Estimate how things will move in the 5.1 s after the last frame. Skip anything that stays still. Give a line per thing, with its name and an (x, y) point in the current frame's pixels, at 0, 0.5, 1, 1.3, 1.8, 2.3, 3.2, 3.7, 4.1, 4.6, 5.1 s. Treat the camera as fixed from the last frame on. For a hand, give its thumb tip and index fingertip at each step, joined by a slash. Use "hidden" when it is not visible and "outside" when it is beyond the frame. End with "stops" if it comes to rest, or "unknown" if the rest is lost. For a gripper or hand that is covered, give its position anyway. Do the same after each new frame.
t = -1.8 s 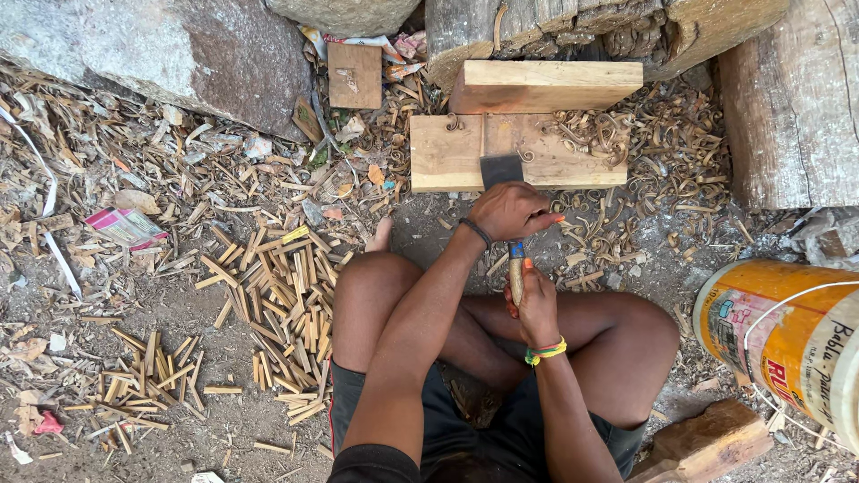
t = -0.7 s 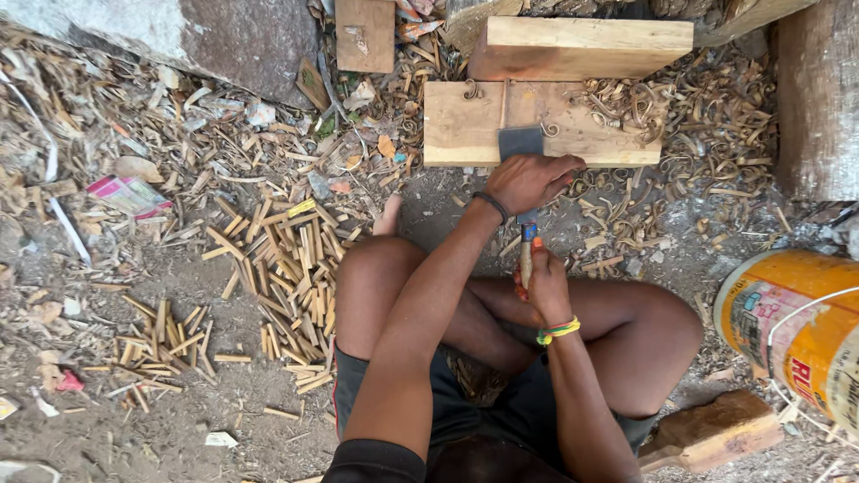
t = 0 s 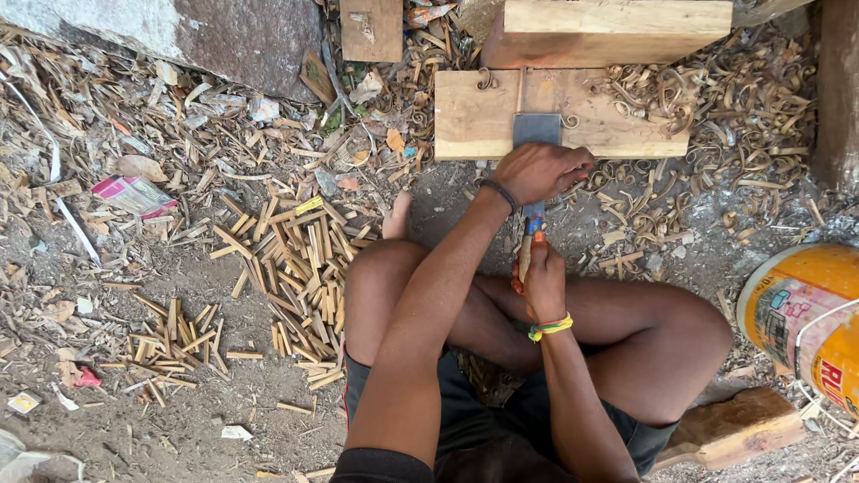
wide-bladed chisel with wooden handle: (534, 199) (537, 183) (540, 179) (557, 206) (543, 223) (541, 220) (529, 214) (531, 189) (526, 187) (652, 240) (590, 234)
small wooden stick: (521, 91) (521, 91) (521, 91) (521, 91) (521, 91) (521, 91) (521, 91) (521, 91) (514, 87) (505, 81) (514, 89)
left hand: (583, 173)/(585, 165) (591, 150)/(588, 140) (602, 150)/(598, 136) (622, 191)/(609, 176) (600, 210)/(575, 206) (597, 201)/(571, 199) (584, 187)/(573, 180) (587, 163)/(572, 161) (589, 156)/(571, 158) (510, 148)/(506, 112) (507, 140)/(503, 121)
right hand: (540, 238)/(520, 256) (543, 220)/(521, 237) (548, 206)/(519, 230) (569, 237)/(539, 255) (559, 254)/(538, 274) (557, 250)/(535, 271) (534, 246)/(515, 264) (535, 219)/(516, 239) (539, 214)/(513, 234) (642, 275)/(604, 273) (590, 273)/(562, 282)

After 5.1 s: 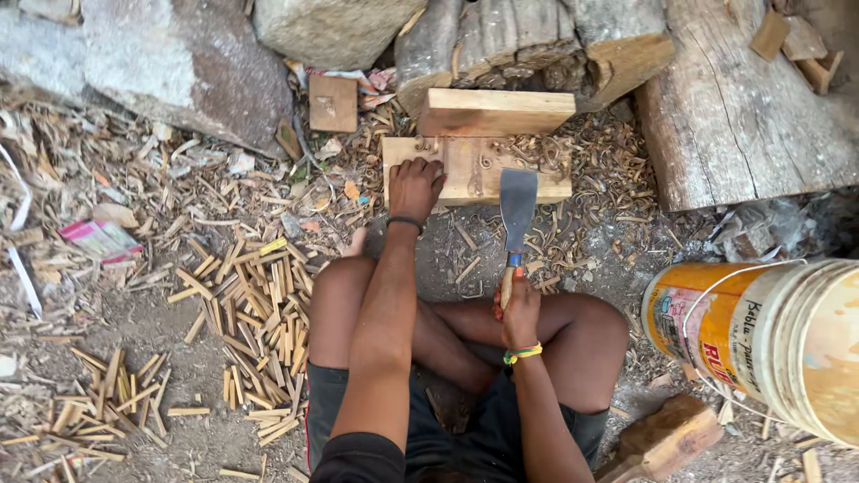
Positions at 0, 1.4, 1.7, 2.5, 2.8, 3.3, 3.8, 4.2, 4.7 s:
wide-bladed chisel with wooden handle: (515, 240) (477, 233) (476, 220) (563, 211) (611, 222) (597, 250) (543, 259) (517, 234) (520, 226)
small wooden stick: (444, 154) (450, 154) (450, 154) (444, 177) (442, 187) (491, 245) hidden hidden hidden
left hand: (444, 179)/(439, 166) (510, 209)/(506, 191) (505, 197)/(507, 174) (446, 194)/(424, 181) (456, 205)/(437, 201) (514, 239)/(510, 232) (193, 411)/(186, 417) (142, 417)/(110, 443) (258, 332)/(249, 336)
right hand: (522, 270)/(503, 284) (485, 259)/(471, 271) (485, 243)/(473, 260) (565, 240)/(536, 248) (611, 250)/(581, 257) (594, 273)/(573, 290) (547, 267)/(532, 288) (521, 240)/(510, 259) (525, 237)/(515, 255)

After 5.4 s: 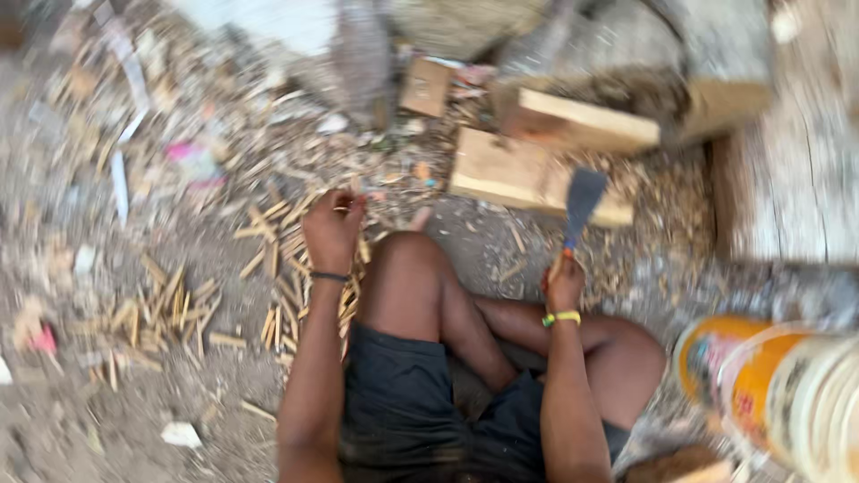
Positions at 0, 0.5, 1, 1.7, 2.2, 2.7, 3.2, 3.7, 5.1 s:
wide-bladed chisel with wooden handle: (573, 231) (579, 236) (572, 242) (578, 265) (555, 257) (553, 254) (544, 252) (538, 245) (569, 244)
small wooden stick: (342, 209) (531, 157) (538, 145) (541, 161) (549, 161) stops
left hand: (363, 196)/(355, 198) (541, 187)/(528, 183) (553, 152)/(533, 144) (533, 182)/(530, 163) (591, 218)/(588, 173) (590, 268)/(596, 241) (588, 267)/(572, 254) (587, 239)/(577, 230) (618, 247)/(606, 242)
right hand: (570, 250)/(554, 266) (571, 258)/(555, 271) (566, 268)/(551, 278) (575, 294)/(553, 300) (555, 289)/(538, 296) (552, 282)/(532, 293) (546, 281)/(528, 292) (536, 274)/(517, 285) (565, 277)/(543, 285)

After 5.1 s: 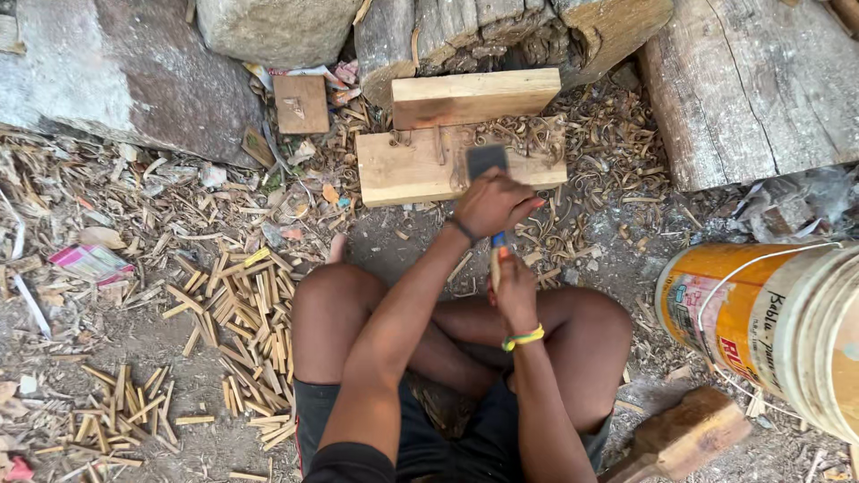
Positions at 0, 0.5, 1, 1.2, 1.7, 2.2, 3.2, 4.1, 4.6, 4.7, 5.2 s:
wide-bladed chisel with wooden handle: (495, 221) (479, 235) (478, 235) (477, 234) (476, 235) (471, 232) (477, 230) (469, 230) (469, 224) stops
left hand: (539, 207)/(530, 204) (517, 217)/(508, 215) (519, 216)/(506, 216) (518, 216)/(506, 216) (513, 213)/(502, 214) (509, 206)/(500, 205) (509, 195)/(497, 197) (506, 193)/(497, 195) (509, 188)/(500, 188) (507, 191)/(503, 190) (511, 181)/(510, 182)
right hand: (508, 253)/(492, 269) (492, 262)/(479, 280) (492, 263)/(477, 281) (490, 262)/(476, 278) (490, 261)/(476, 279) (483, 260)/(473, 279) (494, 254)/(483, 277) (478, 257)/(464, 273) (474, 245)/(461, 266) (478, 240)/(464, 261) (479, 238)/(467, 264)

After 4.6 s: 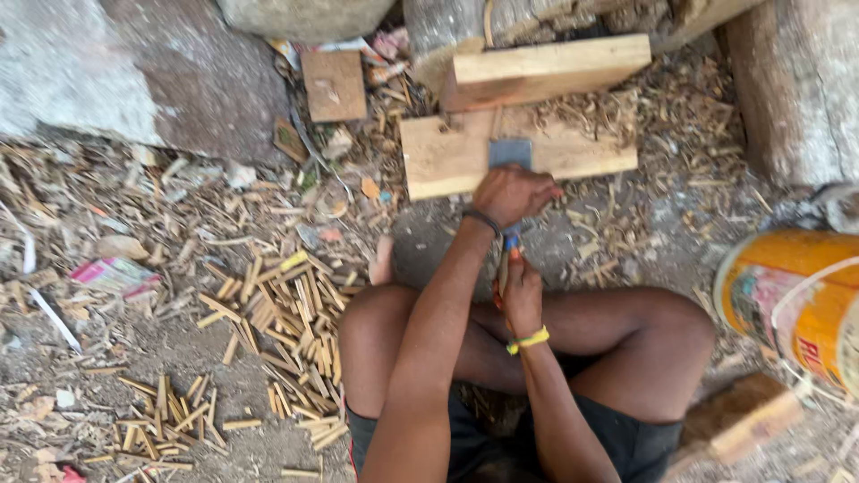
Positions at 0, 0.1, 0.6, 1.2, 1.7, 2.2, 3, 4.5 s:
wide-bladed chisel with wooden handle: (511, 225) (513, 220) (513, 216) (629, 204) (601, 247) (567, 247) (530, 250) (522, 195)
small wooden stick: (498, 122) (498, 122) hidden hidden (480, 130) (486, 134) stops
left hand: (562, 188)/(549, 185) (558, 191)/(552, 187) (558, 173)/(555, 172) (515, 166)/(497, 160) (486, 178)/(483, 149) (486, 167)/(475, 151) (578, 254)/(577, 223) (574, 168)/(567, 159)
right hand: (517, 251)/(500, 271) (522, 245)/(504, 266) (518, 237)/(503, 263) (622, 232)/(584, 242) (598, 284)/(581, 293) (567, 280)/(553, 290) (540, 277)/(525, 294) (531, 217)/(512, 239)

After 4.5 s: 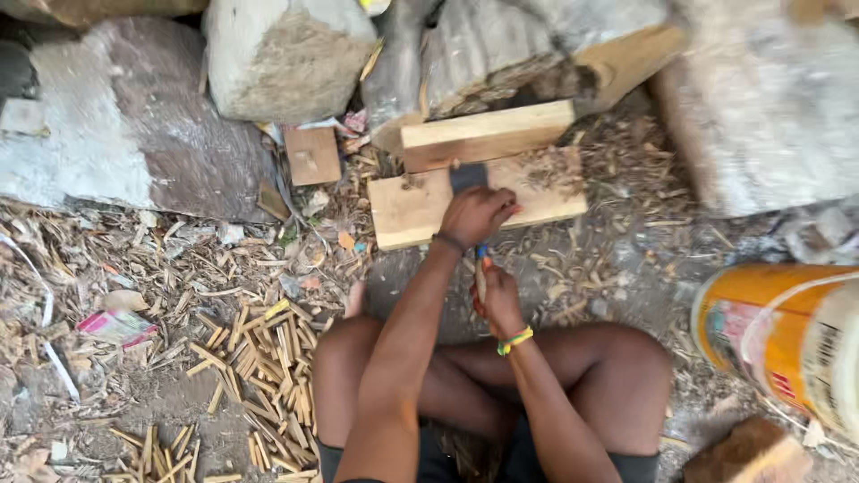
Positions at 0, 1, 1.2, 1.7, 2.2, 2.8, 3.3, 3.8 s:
wide-bladed chisel with wooden handle: (479, 236) (486, 281) (483, 276) (482, 277) (476, 260) (508, 238) (542, 268) (525, 273)
small wooden stick: (455, 165) (455, 165) (455, 165) (455, 165) (455, 165) (455, 165) (444, 187) (447, 193)
left hand: (517, 208)/(511, 201) (524, 258)/(510, 254) (522, 254)/(507, 252) (515, 246)/(500, 245) (512, 227)/(504, 225) (487, 250)/(480, 236) (453, 235)/(440, 206) (450, 226)/(437, 211)
right hand: (491, 255)/(478, 277) (502, 309)/(493, 327) (500, 305)/(492, 327) (497, 303)/(488, 324) (485, 284)/(475, 304) (527, 268)/(499, 281) (550, 297)/(531, 310) (535, 301)/(519, 316)

